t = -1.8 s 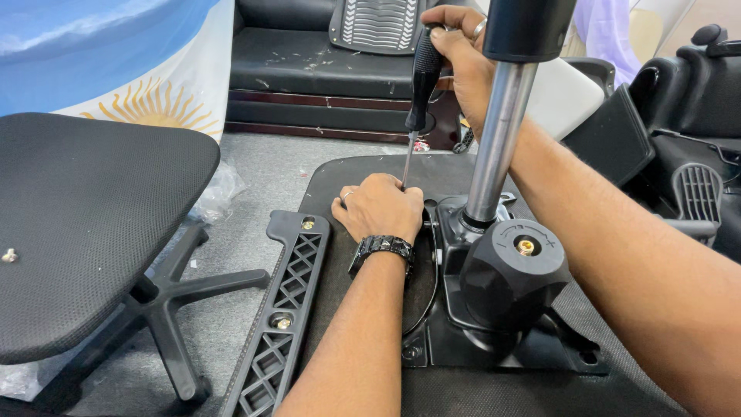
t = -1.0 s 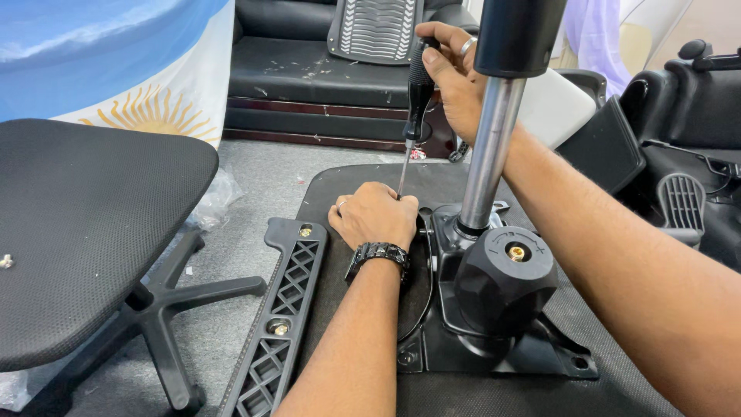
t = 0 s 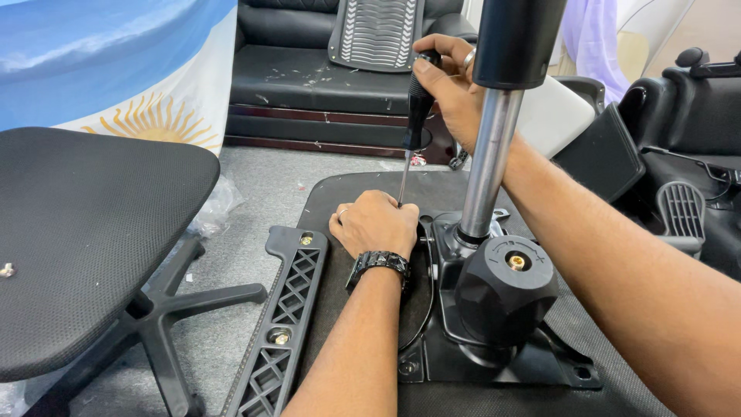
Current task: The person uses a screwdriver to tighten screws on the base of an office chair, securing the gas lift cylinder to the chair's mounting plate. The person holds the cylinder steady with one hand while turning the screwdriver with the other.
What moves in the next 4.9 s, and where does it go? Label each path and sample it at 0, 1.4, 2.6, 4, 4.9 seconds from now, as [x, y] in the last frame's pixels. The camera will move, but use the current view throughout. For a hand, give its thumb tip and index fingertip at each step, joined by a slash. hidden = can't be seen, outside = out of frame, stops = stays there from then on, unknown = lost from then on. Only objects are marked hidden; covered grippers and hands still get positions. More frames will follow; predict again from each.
right hand: [418, 68]/[417, 47] [429, 56]/[417, 43] [415, 74]/[420, 54] [416, 75]/[422, 50] [412, 67]/[406, 43]

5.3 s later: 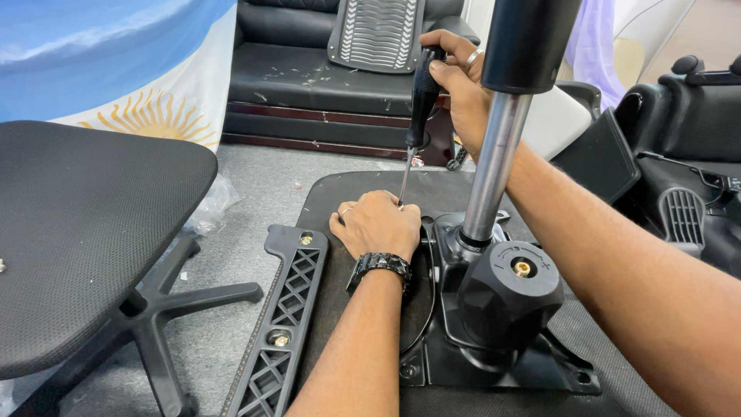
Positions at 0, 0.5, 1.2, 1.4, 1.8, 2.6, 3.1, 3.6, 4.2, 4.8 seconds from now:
right hand: [429, 61]/[420, 41] [424, 70]/[425, 42] [434, 67]/[432, 39] [428, 73]/[435, 46] [420, 71]/[429, 49] [415, 72]/[424, 45] [421, 55]/[417, 34] [414, 67]/[417, 41] [430, 62]/[425, 35] [434, 56]/[435, 42]

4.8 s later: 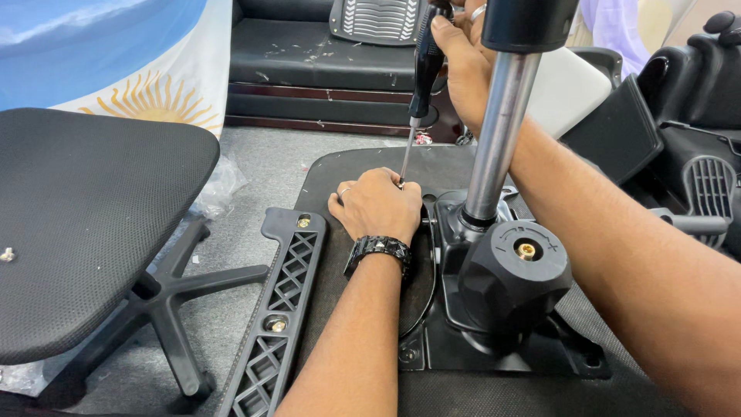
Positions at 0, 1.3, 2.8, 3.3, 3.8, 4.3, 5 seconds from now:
black-handled screwdriver: [420, 95] [419, 98] [424, 99] [447, 123] [469, 147] [590, 118] outside
small metal screw: [402, 184] [401, 184] [403, 186] [404, 164] [407, 139] hidden hidden
left hand: [407, 189]/[398, 182] [405, 191]/[398, 182] [406, 187]/[401, 187] [391, 151]/[384, 141] [431, 163]/[399, 137] [460, 154]/[467, 179] [522, 184]/[463, 209]
right hand: [434, 21]/[435, 6] [423, 30]/[430, 18] [429, 35]/outside [482, 31]/[497, 28] [407, 153]/[424, 141] [521, 63]/[545, 61] [681, 245]/[732, 242]

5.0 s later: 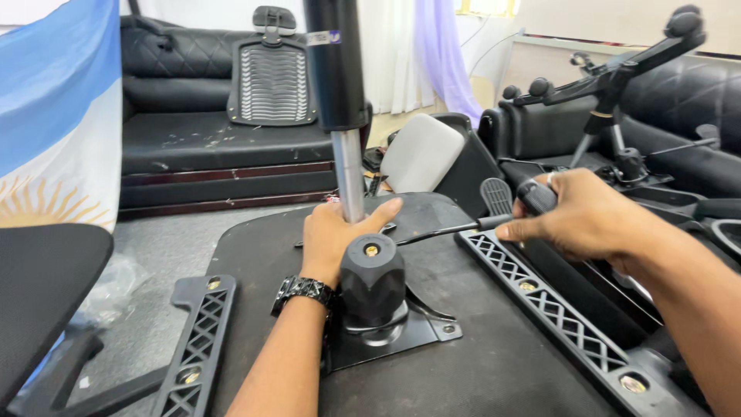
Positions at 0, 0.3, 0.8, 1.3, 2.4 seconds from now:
black-handled screwdriver: [556, 220] [715, 356] outside outside [502, 322]
left hand: [394, 208]/[362, 233] [378, 213]/[353, 229] [382, 211]/[359, 224] [390, 210]/[369, 224] [391, 194]/[372, 226]
right hand: [492, 233]/[520, 226] [614, 295]/[640, 298] outside [663, 379]/outside [434, 302]/[428, 302]

